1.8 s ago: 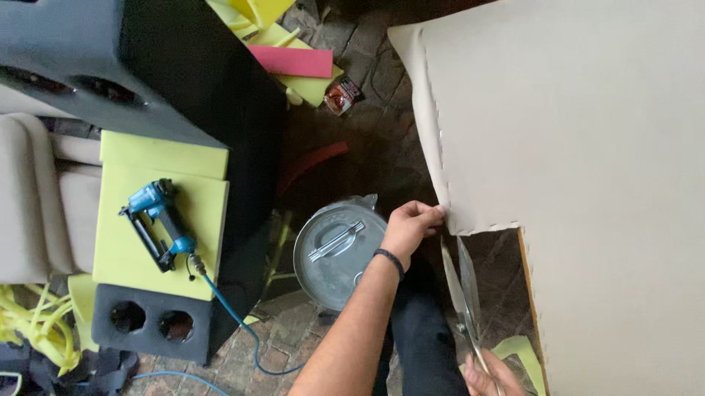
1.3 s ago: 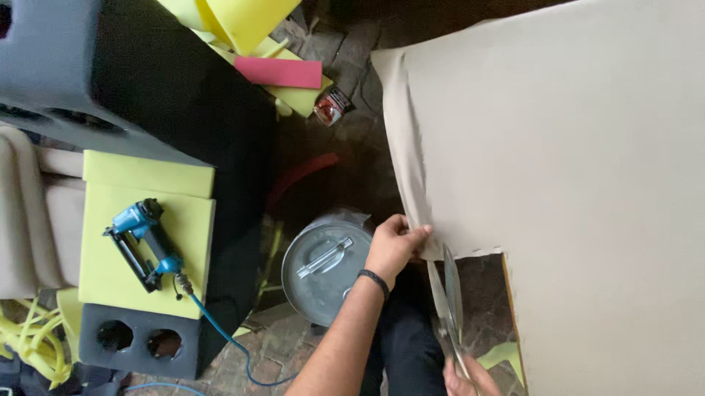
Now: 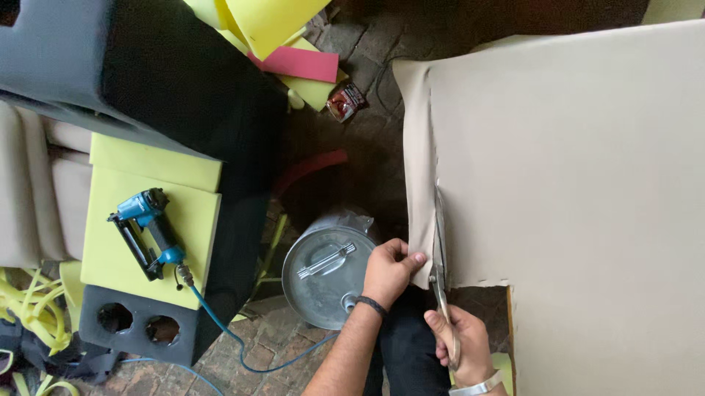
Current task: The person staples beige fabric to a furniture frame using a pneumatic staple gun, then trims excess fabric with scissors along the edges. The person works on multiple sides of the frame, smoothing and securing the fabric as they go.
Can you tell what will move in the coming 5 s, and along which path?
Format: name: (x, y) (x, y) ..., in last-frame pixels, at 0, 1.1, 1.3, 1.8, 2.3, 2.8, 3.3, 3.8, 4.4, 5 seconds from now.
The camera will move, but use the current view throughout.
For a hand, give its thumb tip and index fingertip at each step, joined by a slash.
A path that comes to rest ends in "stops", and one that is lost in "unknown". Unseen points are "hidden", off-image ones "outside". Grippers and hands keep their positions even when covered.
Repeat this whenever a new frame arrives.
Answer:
large metal scissors: (439, 277) (442, 259) (442, 256) (435, 212) (436, 145) (427, 97) (416, 85) (495, 261) (458, 370) (443, 318)
narrow beige fabric strip: (419, 176) (418, 176) (417, 176) (413, 176) (411, 179) (406, 171) (393, 163) (374, 159) hidden hidden
left hand: (424, 255)/(416, 260) (415, 254)/(409, 258) (415, 255)/(408, 259) (405, 255)/(398, 259) (405, 255)/(396, 260) (405, 260)/(395, 264) (387, 273)/(381, 275) (339, 248)/(332, 234) (428, 270)/(427, 274) (412, 288)/(410, 291)
right hand: (430, 311)/(433, 328) (442, 293)/(442, 312) (434, 289)/(437, 307) (430, 235)/(434, 258) (429, 171)/(434, 199) (423, 115)/(432, 148) (413, 110)/(421, 143) (484, 301)/(496, 318) outside (445, 353)/(442, 363)

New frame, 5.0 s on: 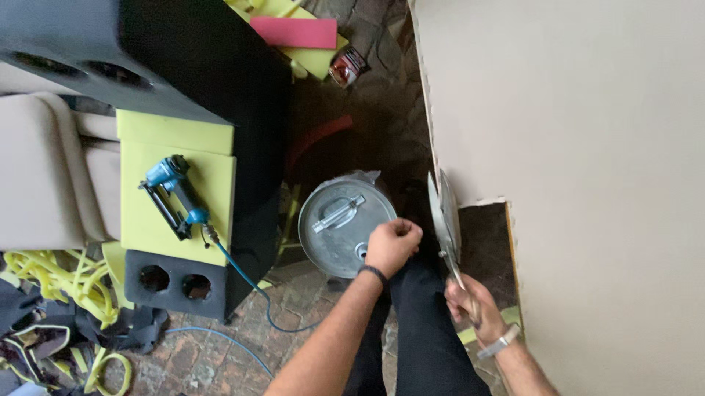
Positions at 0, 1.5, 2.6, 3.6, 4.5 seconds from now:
large metal scissors: (449, 253) (445, 259) (561, 162) (479, 149) (470, 131)
left hand: (418, 228)/(417, 233) (376, 241)/(376, 245) (409, 52)/(409, 61) outside outside
right hand: (452, 282)/(451, 295) (442, 292)/(466, 310) (531, 195)/(531, 222) (440, 161)/(423, 190) (424, 116)/(402, 141)

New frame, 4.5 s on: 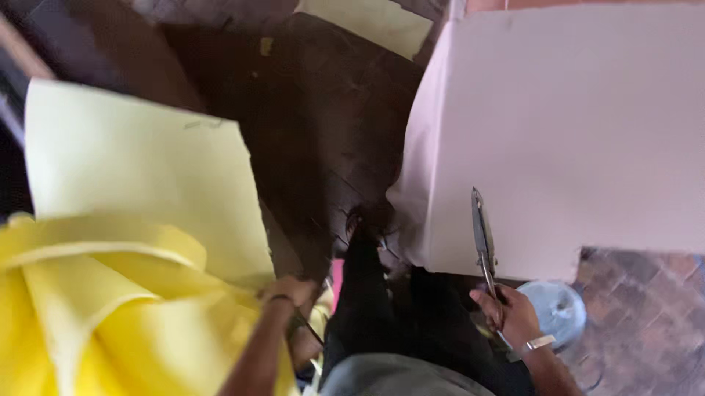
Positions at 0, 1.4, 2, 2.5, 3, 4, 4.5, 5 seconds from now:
large metal scissors: (486, 261) (452, 366) (420, 308) (418, 293) (413, 272) (418, 196) (424, 161) (418, 169)
wide beige fabric offcut: (419, 154) (419, 154) (397, 199) (406, 194) (407, 195) (399, 181) (402, 173) (389, 114)
bundle of yellow foam sheets: (132, 286) (183, 160) stops
left hand: (309, 285)/(295, 286) (441, 252)/(439, 254) (408, 269)/(403, 268) (404, 276)/(403, 269) (389, 280)/(387, 272) (383, 281)/(382, 273) (382, 252)/(378, 247) (401, 150)/(398, 118)
right hand: (474, 292)/(484, 305) outside (402, 335)/(408, 340) (398, 320)/(405, 324) (398, 294)/(402, 300) (401, 216)/(404, 227) (408, 179)/(411, 194) (406, 189)/(406, 205)

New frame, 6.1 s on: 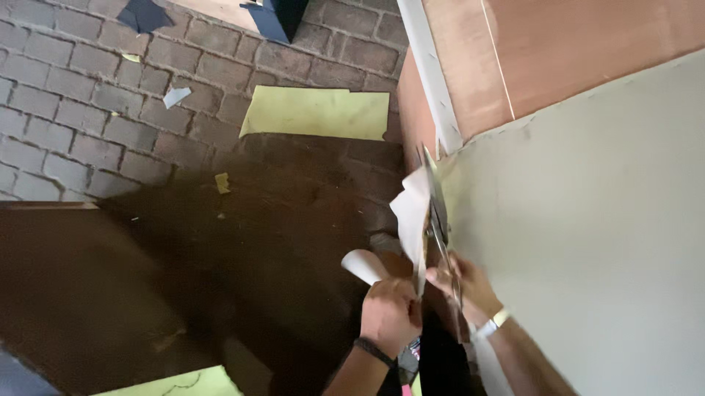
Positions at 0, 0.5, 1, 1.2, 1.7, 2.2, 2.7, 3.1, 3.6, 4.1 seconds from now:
large metal scissors: (438, 231) (469, 272) (582, 357) outside outside outside outside outside outside outside
wide beige fabric offcut: (391, 253) (367, 257) stops
thin beige fabric trimming: hidden hidden hidden hidden hidden (486, 337) (476, 388) outside outside outside
left hand: (410, 300)/(409, 297) (444, 266)/(428, 242) (478, 244)/(479, 239) (477, 281)/(484, 282) (511, 317)/(523, 317) (494, 371)/(507, 369) outside outside outside outside
right hand: (430, 275)/(437, 280) (466, 315)/(462, 328) outside outside outside outside outside outside outside outside

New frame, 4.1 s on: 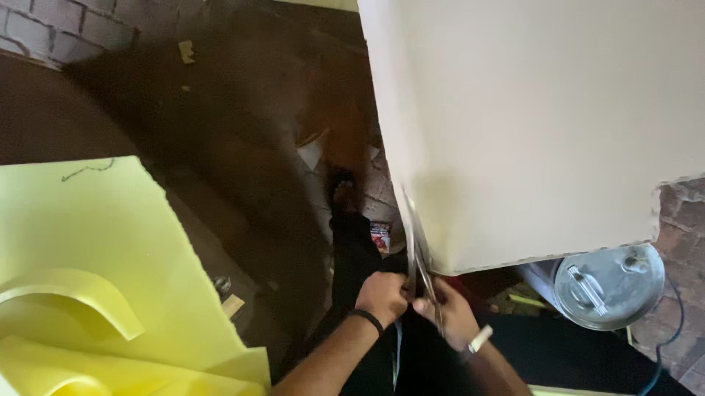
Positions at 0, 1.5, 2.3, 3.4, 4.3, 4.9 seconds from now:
large metal scissors: (421, 259) (398, 138) (397, 184) (406, 82) outside outside
thin beige fabric trimming: (408, 247) (397, 217) (372, 176) (387, 79) outside outside
left hand: (405, 297)/(407, 292) (398, 305)/(393, 303) (364, 186)/(365, 193) (396, 84)/(375, 101) outside outside
right hand: (416, 302)/(418, 297) (387, 169)/(397, 187) (382, 260)/(402, 248) (376, 170)/(416, 174) outside outside

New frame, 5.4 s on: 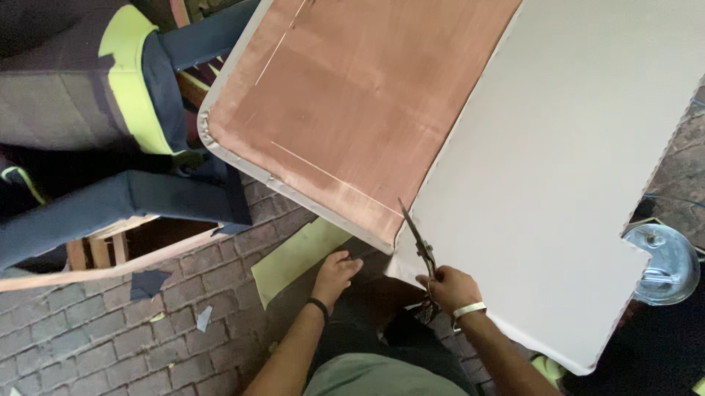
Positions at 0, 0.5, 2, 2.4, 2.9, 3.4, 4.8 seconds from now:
large metal scissors: (424, 251) (393, 178) (342, 209) (331, 213) hidden hidden hidden
left hand: (361, 259)/(351, 251) (337, 203)/(340, 203) (308, 267)/(311, 284) (379, 268)/(383, 267) (532, 351)/(527, 335) outside (595, 345)/(584, 342)
right hand: (417, 278)/(433, 287) (383, 206)/(401, 214) (343, 240)/(347, 224) (421, 322)/(432, 314) (544, 388)/(550, 385) outside outside

